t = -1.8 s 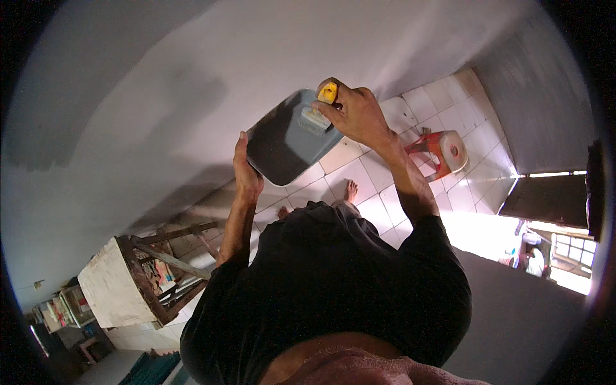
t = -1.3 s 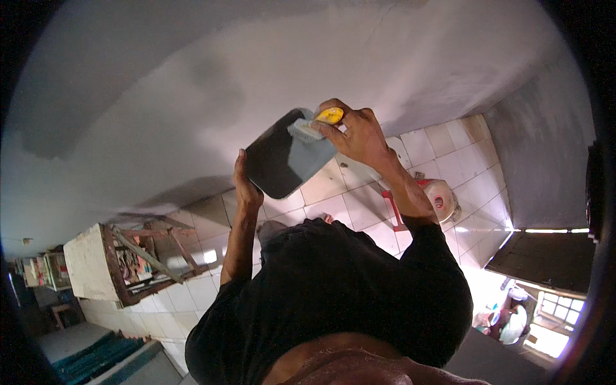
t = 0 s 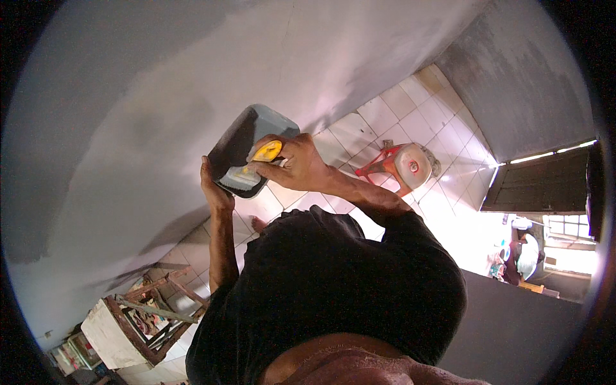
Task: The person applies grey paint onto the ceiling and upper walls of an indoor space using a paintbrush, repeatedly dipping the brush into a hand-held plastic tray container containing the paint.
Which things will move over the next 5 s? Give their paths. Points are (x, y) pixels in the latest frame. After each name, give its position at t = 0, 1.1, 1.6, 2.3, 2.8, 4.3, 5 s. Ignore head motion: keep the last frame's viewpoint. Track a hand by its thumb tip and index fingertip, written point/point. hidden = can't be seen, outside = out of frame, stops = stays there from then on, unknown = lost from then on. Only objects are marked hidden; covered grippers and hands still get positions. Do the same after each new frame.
grey plastic paint tray: (248, 144) (250, 152) (266, 158) (252, 151) (245, 158) (242, 157) (252, 158)
yellow-handled paintbrush: (252, 167) (277, 146) (277, 131) (334, 38) (399, 9) outside outside
left hand: (203, 159)/(221, 148) (207, 159)/(228, 148) (215, 159)/(237, 147) (205, 161)/(227, 147) (204, 178)/(222, 159) (202, 180)/(220, 160) (212, 182)/(228, 160)
right hand: (255, 166)/(258, 151) (283, 149)/(284, 135) (283, 138)/(280, 123) (349, 43)/(348, 40) (394, 13)/(396, 12) (408, 1)/outside outside

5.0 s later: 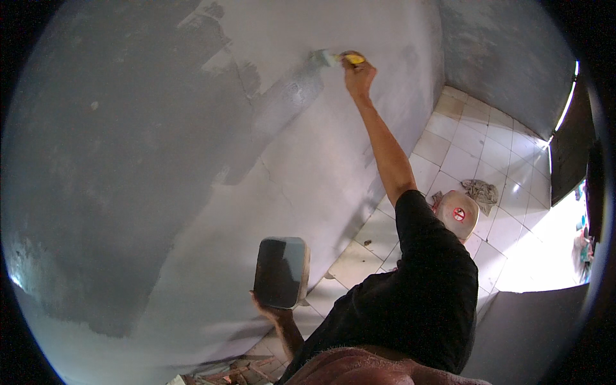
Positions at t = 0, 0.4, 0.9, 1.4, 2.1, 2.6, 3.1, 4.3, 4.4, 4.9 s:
grey plastic paint tray: (280, 272) (282, 274) (286, 268) (287, 269) (294, 264) (302, 255) (306, 253) (301, 240) stops
yellow-handled paintbrush: (341, 59) (259, 129) (329, 50) (335, 43) (274, 205) (299, 230) (295, 225) (301, 260) (299, 250) (297, 227)
left hand: (250, 294)/(262, 276) (251, 293)/(264, 276) (253, 287)/(266, 268) (255, 287)/(269, 268) (261, 279)/(272, 265) (264, 272)/(279, 258) (268, 268)/(282, 255) (265, 258)/(278, 246) (265, 259)/(279, 247) unknown
right hand: (340, 60)/(341, 58) (273, 119)/(274, 116) (328, 55)/(331, 55) (335, 43)/(335, 41) (275, 198)/(277, 189) (294, 231)/(296, 223) (301, 232)/(289, 225) (305, 261)/(302, 249) (303, 252)/(302, 240) (306, 230)/(295, 222)

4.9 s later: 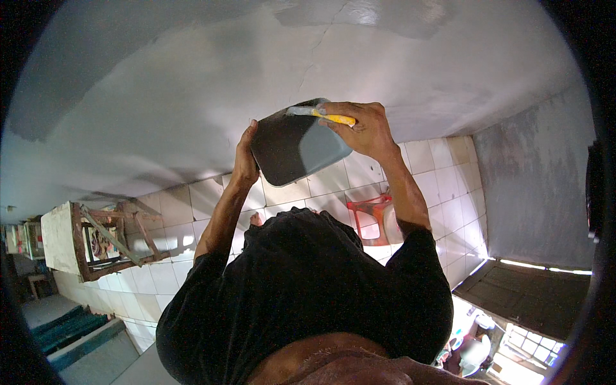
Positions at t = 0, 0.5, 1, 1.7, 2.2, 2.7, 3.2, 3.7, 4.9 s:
grey plastic paint tray: (296, 132) (295, 135) (296, 147) (253, 144) (224, 157) (188, 172) (176, 173) stops
yellow-handled paintbrush: (321, 115) (308, 142) (313, 112) (265, 148) (255, 115) (188, 47) (275, 29) (287, 35) (178, 72)
right hand: (326, 125)/(325, 109) (314, 146)/(320, 131) (320, 118)/(319, 107) (279, 146)/(285, 137) (260, 120)/(268, 110) (201, 55)/(208, 48) (268, 42)/(280, 34) (288, 46)/(294, 41) (188, 81)/(193, 72)

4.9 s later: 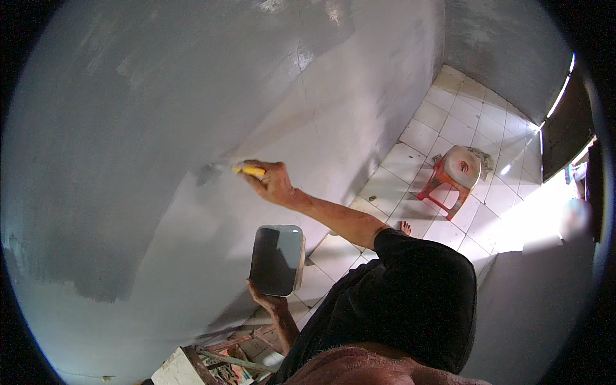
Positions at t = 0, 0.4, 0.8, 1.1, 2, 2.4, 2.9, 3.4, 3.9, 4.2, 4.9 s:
grey plastic paint tray: (277, 260) (296, 240) (337, 186) (358, 164) (368, 143) (360, 148) (361, 148) (366, 141) (361, 134) (366, 135) (358, 148)
yellow-handled paintbrush: (235, 169) (299, 136) (349, 132) (366, 119) (370, 95) (366, 127) (357, 113) (369, 94) (377, 118) (371, 97) outside
left hand: (248, 281)/(260, 265) (264, 260)/(274, 246) (302, 208)/(311, 197) (327, 182)/(335, 173) (332, 151)/(340, 149) (326, 153)/(338, 152) (322, 156)/(334, 153) (329, 148)/(337, 146) (328, 143)/(336, 142) (330, 143)/(339, 142) (325, 162)/(333, 154)
right hand: (247, 171)/(246, 162) (300, 129)/(300, 127) (346, 129)/(345, 123) (363, 121)/(363, 114) (374, 98)/(370, 92) (367, 123)/(367, 118) (363, 113)/(356, 106) (375, 97)/(370, 87) (379, 114)/(376, 109) (376, 96)/(371, 90) outside

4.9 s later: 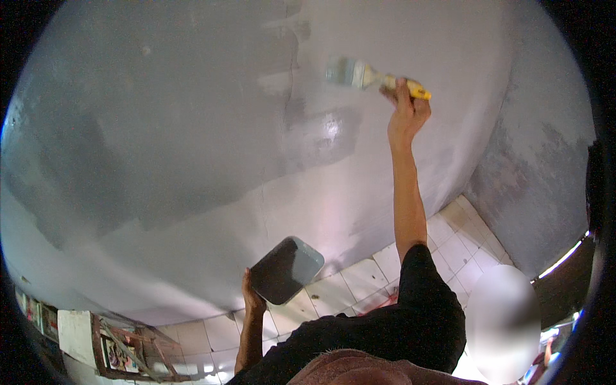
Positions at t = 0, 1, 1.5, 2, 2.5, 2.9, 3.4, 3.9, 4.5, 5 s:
grey plastic paint tray: (286, 270) (269, 271) stops
yellow-handled paintbrush: (378, 79) (275, 27) (395, 41) (353, 45) (288, 66) (409, 67) (313, 77) (322, 80) (390, 88) (378, 97)
left hand: (246, 270)/(263, 264) (230, 275)/(248, 267) unknown
right hand: (400, 82)/(396, 82) (276, 29)/(283, 21) (392, 38)/(398, 41) (361, 42)/(363, 43) (292, 68)/(297, 65) (399, 62)/(401, 63) (321, 77)/(324, 76) (320, 85)/(325, 81) (386, 92)/(392, 88) (384, 97)/(387, 96)

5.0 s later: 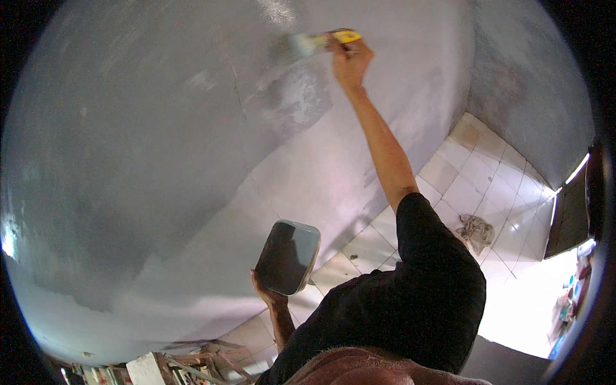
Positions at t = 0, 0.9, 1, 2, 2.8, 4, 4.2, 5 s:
grey plastic paint tray: (287, 257) hidden hidden (302, 250) (319, 255) (313, 241) (315, 244) (313, 246)
yellow-handled paintbrush: (322, 41) (336, 48) (323, 53) (360, 138) (308, 232) (309, 255) (317, 254) (309, 234)
right hand: (329, 38)/(332, 36) (336, 53)/(341, 45) (321, 61)/(325, 52) (381, 127)/(380, 124) (305, 242)/(301, 231) (312, 257)/(312, 247) (318, 252)/(317, 242) (314, 223)/(315, 217)

